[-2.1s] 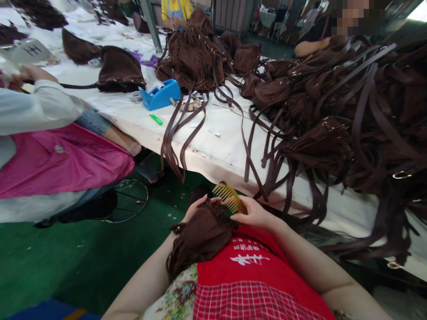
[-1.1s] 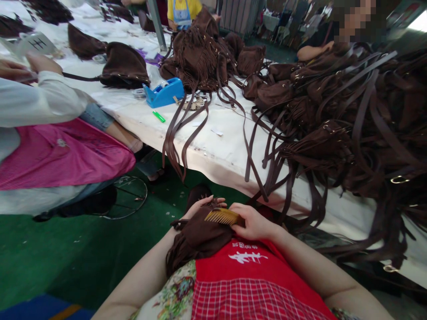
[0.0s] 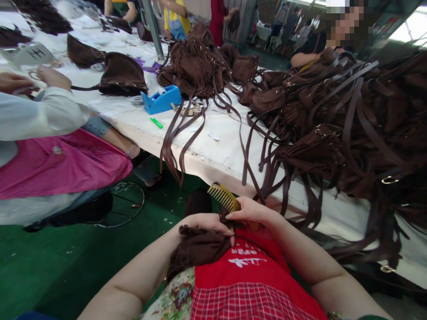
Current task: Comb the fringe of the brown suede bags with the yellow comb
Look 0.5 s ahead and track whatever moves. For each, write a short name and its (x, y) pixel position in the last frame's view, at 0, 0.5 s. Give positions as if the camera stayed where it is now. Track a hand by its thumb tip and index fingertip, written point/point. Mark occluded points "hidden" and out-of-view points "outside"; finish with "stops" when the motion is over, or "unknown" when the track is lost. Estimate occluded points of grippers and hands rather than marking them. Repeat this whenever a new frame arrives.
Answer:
yellow wide-tooth comb: (224, 197) (213, 214)
brown suede fringed bag: (199, 249) (190, 250)
left hand: (235, 235)/(235, 246) (218, 225)/(220, 239)

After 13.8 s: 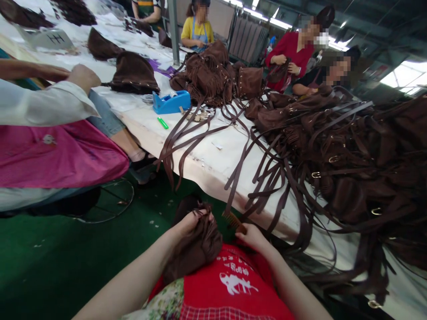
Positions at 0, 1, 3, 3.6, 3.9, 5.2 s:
yellow wide-tooth comb: (234, 221) (223, 229) (210, 222) (217, 216) (217, 217) (213, 221)
right hand: (236, 235)/(236, 235) (228, 252)/(229, 253) (217, 225)/(218, 228) (227, 221)/(225, 232) unknown

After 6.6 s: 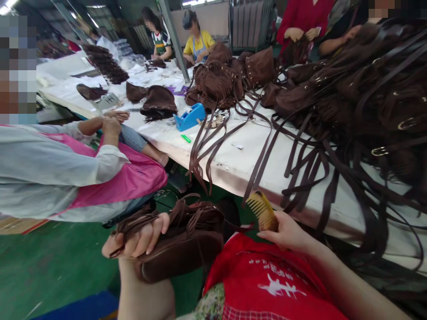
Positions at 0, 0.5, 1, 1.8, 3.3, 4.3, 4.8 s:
yellow wide-tooth comb: (263, 212) (235, 220) (252, 209) (270, 245) (239, 232) (263, 196) (263, 195)
brown suede fringed bag: (181, 242) (200, 244) (219, 246) (232, 250) (229, 238) (257, 235) (248, 253)
right hand: (258, 234)/(260, 228) (234, 243)/(231, 232) (255, 239)/(249, 229) (278, 264)/(270, 261) (251, 263)/(244, 254) (273, 223)/(266, 219) (261, 209)/(262, 211)

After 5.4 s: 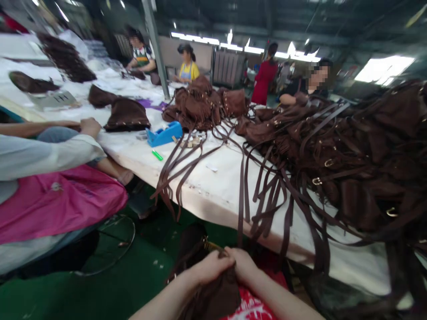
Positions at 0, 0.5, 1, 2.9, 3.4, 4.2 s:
yellow wide-tooth comb: (213, 246) (227, 249) (241, 251) (220, 254) (257, 257) (221, 258)
brown suede fringed bag: (210, 292) (208, 288) (207, 285) (191, 288) (188, 292) (198, 293)

